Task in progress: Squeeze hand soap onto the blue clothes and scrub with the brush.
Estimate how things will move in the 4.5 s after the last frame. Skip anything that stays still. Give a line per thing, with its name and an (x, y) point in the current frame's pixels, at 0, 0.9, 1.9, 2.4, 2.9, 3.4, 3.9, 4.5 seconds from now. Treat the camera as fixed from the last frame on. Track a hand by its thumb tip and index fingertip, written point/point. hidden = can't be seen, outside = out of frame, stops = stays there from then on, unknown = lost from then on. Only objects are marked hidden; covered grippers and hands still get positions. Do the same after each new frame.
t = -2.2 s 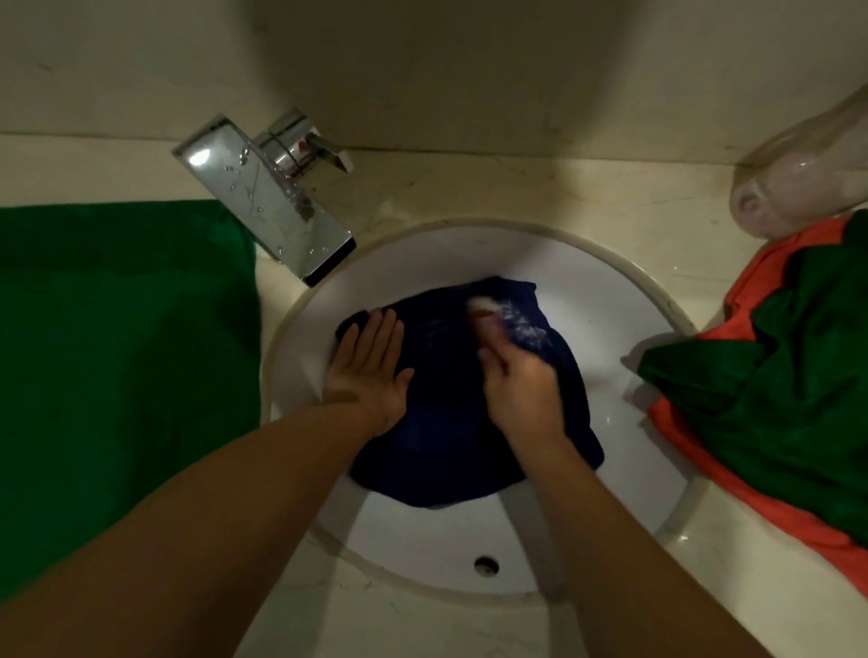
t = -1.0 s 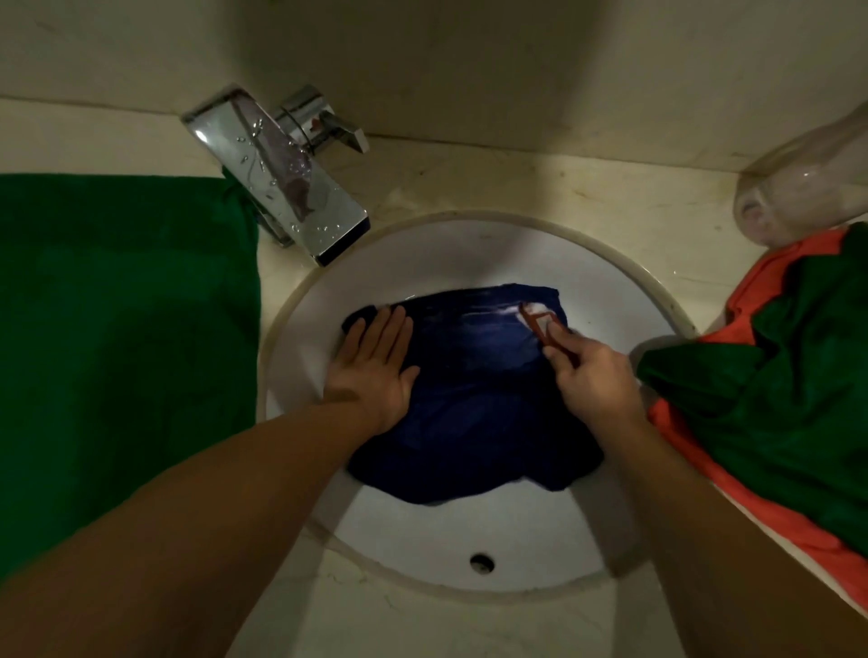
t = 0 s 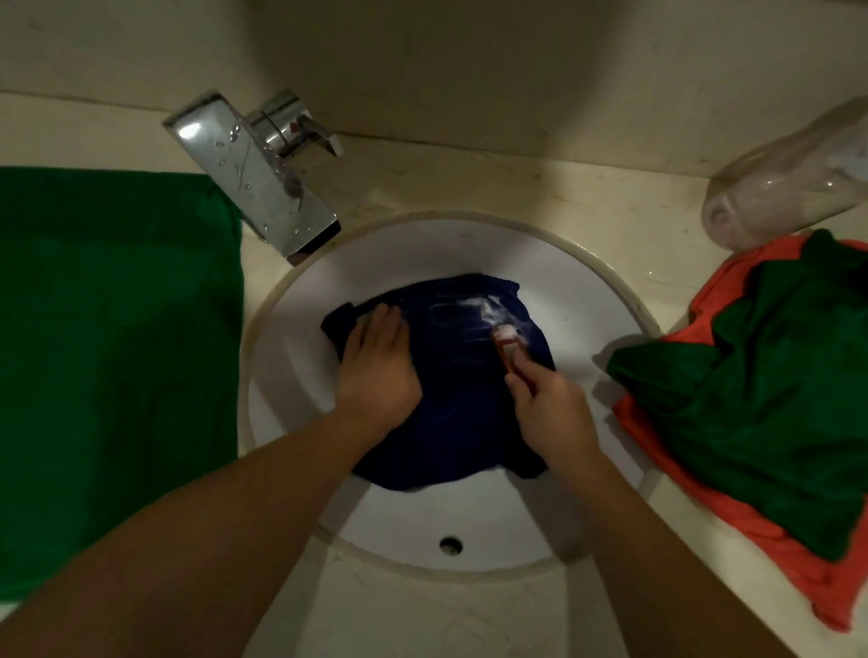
dark blue cloth: (448, 380) (439, 367) (450, 348) (438, 329) (424, 326) (410, 357) (413, 367) (416, 396)
red scrubbing brush: (517, 364) (447, 371) (537, 367) (489, 363) (443, 371) (504, 359) (561, 167) (601, 178)
left hand: (408, 357)/(400, 321) (389, 346)/(379, 302) (408, 360)/(396, 316) (392, 342)/(381, 301) (386, 345)/(374, 304) (386, 377)/(375, 334) (442, 316)/(421, 284) (400, 312)/(378, 299)
right hand: (513, 372)/(513, 348) (463, 374)/(454, 342) (526, 373)/(527, 347) (480, 379)/(476, 355) (450, 391)/(437, 356) (508, 376)/(500, 348) (577, 182)/(554, 153) (434, 305)/(450, 281)

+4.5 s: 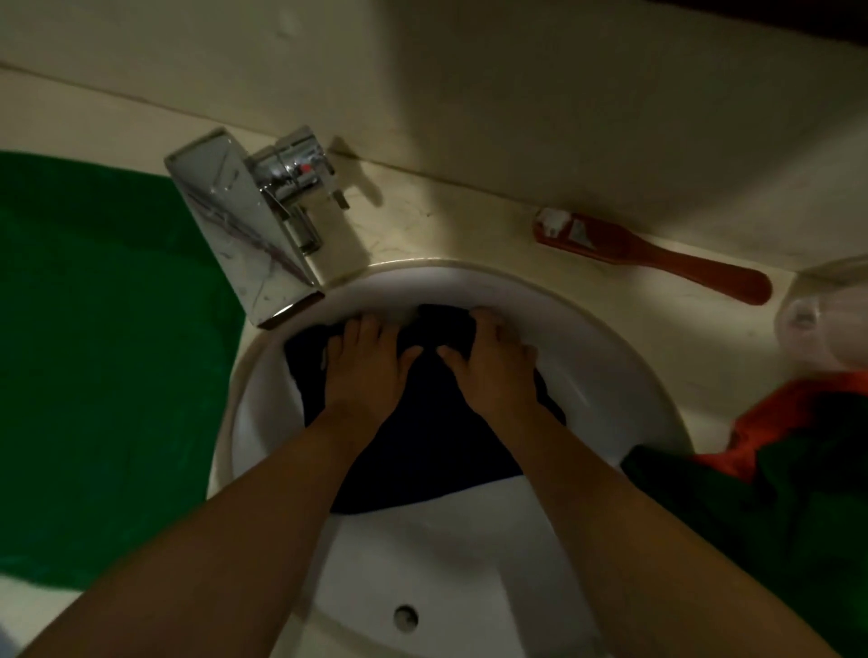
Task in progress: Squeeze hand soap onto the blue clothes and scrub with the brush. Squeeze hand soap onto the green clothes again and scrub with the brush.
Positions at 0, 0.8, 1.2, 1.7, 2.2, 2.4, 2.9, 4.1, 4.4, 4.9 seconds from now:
dark blue cloth: (427, 414) (580, 482) outside outside outside stops
green cloth: (98, 366) (98, 366) (98, 366) (98, 366) (98, 366) (98, 366) (48, 389) outside outside outside
left hand: (409, 346)/(391, 326) (772, 590)/(821, 455) unknown
right hand: (446, 346)/(471, 320) outside unknown

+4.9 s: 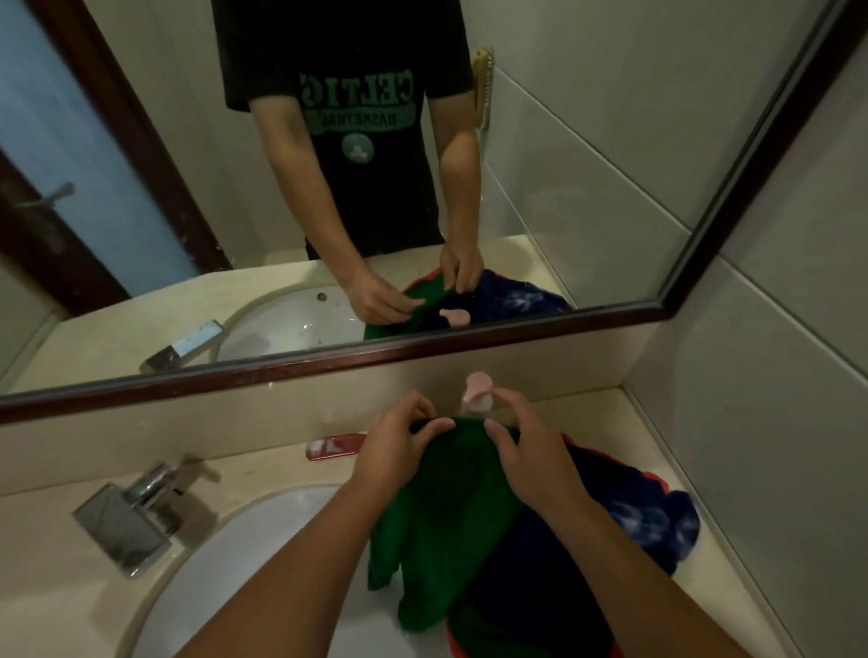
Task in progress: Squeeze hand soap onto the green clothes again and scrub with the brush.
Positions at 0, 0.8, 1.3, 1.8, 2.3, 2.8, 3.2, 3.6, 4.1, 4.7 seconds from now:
green cloth: (445, 516) (415, 453) (431, 434) (409, 438) (412, 443) (415, 436) (416, 437) (414, 474) outside outside
left hand: (451, 421)/(434, 422) (454, 405)/(438, 406) (458, 392)/(441, 391) (461, 389)/(451, 387) (460, 391)/(460, 392) (461, 390)/(462, 390) (462, 391)/(462, 393) (439, 411)/(429, 416) (306, 536)/(298, 530) (273, 546)/(264, 534)
right hand: (489, 420)/(486, 392) (481, 384)/(475, 377) (478, 376)/(480, 382) (480, 383)/(483, 387) (477, 380)/(472, 378) (475, 384)/(470, 387) (475, 384)/(473, 392) (479, 440)/(475, 395) (367, 549)/(357, 521) (312, 532)/(312, 514)

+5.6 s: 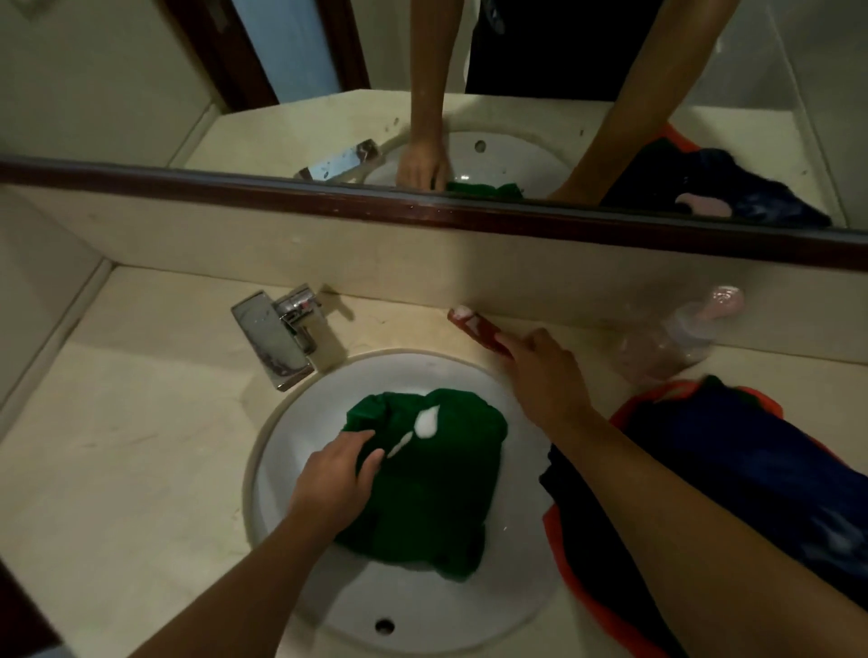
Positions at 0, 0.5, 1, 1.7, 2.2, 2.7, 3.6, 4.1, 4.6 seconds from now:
red scrubbing brush: (499, 342) (436, 437) (445, 462) (407, 442) (454, 451) (458, 440) (449, 444) (412, 436) (355, 451)
green cloth: (423, 478) (401, 480) (415, 506) (401, 498) (407, 496) (408, 497) (407, 497) (398, 496) (406, 494)
left hand: (379, 448)/(371, 432) (383, 435)/(398, 413) (388, 481)/(390, 456) (376, 446)/(373, 413) (375, 447)/(373, 412) (379, 452)/(373, 406) (380, 457)/(369, 415) (364, 464)/(350, 418) (366, 468)/(353, 429)
right hand: (508, 358)/(500, 329) (445, 455)/(461, 431) (459, 480)/(475, 450) (431, 459)/(431, 429) (465, 465)/(468, 441) (465, 454)/(471, 428) (456, 456)/(464, 432) (406, 456)/(407, 431) (372, 468)/(363, 439)

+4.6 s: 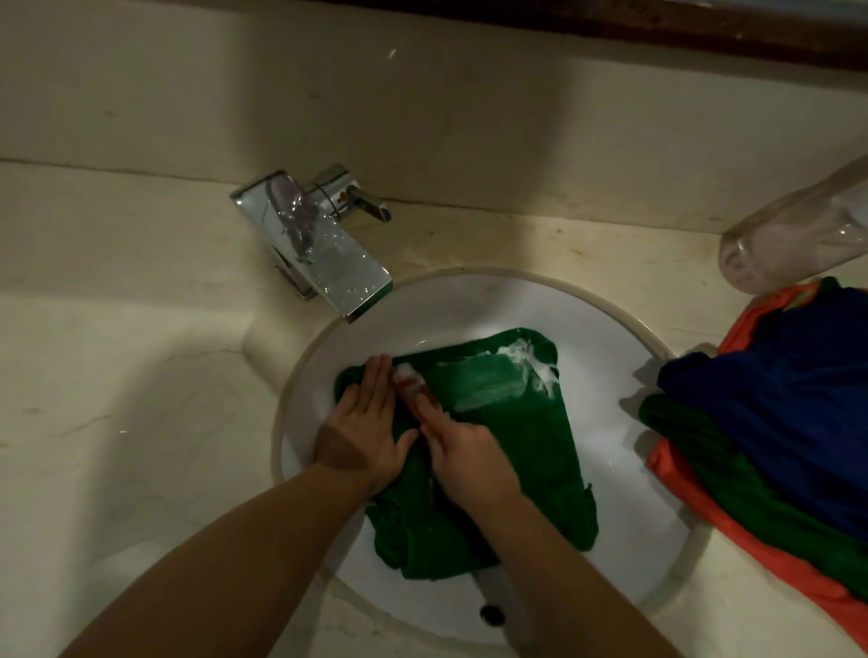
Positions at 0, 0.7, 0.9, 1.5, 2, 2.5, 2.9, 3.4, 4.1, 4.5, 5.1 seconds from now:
red scrubbing brush: (423, 404) (536, 376) (427, 392) (527, 373) (533, 379) (504, 392) (531, 391) (449, 401) (571, 417) (525, 376) (481, 409)
green cloth: (468, 450) (468, 460) (464, 454) (476, 448) (461, 444) (462, 440) (460, 440) (463, 439) (464, 438) (464, 427) (458, 427)
left hand: (414, 426)/(382, 381) (415, 428)/(387, 383) (416, 423)/(387, 376) (439, 423)/(427, 375) (411, 415)/(394, 381) (408, 421)/(394, 366) (409, 419)/(397, 368) (412, 419)/(397, 368) (408, 404)/(392, 354) (442, 412)/(426, 360) (427, 420)/(400, 368)
right hand: (432, 424)/(413, 390) (523, 386)/(522, 357) (465, 401)/(450, 364) (538, 392)/(534, 363) (542, 397)/(538, 363) (481, 416)/(474, 386) (507, 406)/(501, 370) (451, 424)/(440, 388) (574, 430)/(562, 395) (533, 391)/(526, 366) (470, 429)/(463, 407)

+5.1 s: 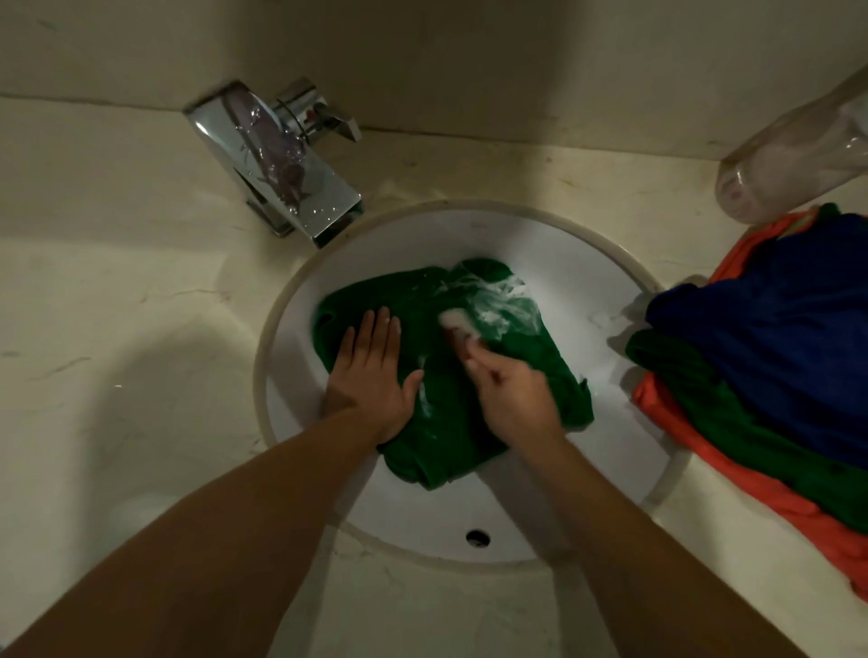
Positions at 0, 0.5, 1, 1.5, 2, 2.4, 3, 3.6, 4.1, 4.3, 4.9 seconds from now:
red scrubbing brush: (469, 349) (434, 364) (454, 331) (515, 342) (518, 312) (551, 324) (490, 355) (522, 357) (541, 328) (500, 353) (489, 383)
green cloth: (448, 369) (447, 367) (444, 368) (443, 370) (446, 352) (444, 354) (447, 360) (449, 357) (445, 350) (448, 354) (444, 341)
left hand: (416, 362)/(387, 312) (414, 361)/(388, 311) (417, 361)/(389, 311) (411, 367)/(382, 323) (419, 344)/(389, 303) (413, 369)/(383, 327) (421, 374)/(388, 328) (420, 374)/(388, 329) (419, 373)/(386, 329) (423, 368)/(390, 327) (427, 363)/(399, 325)
right hand: (458, 368)/(452, 348) (444, 375)/(432, 351) (485, 337)/(477, 324) (514, 351)/(505, 327) (534, 320)/(520, 296) (544, 337)/(537, 322) (476, 379)/(467, 358) (531, 358)/(518, 336) (555, 339)/(543, 317) (506, 369)/(494, 345) (490, 404)/(478, 377)

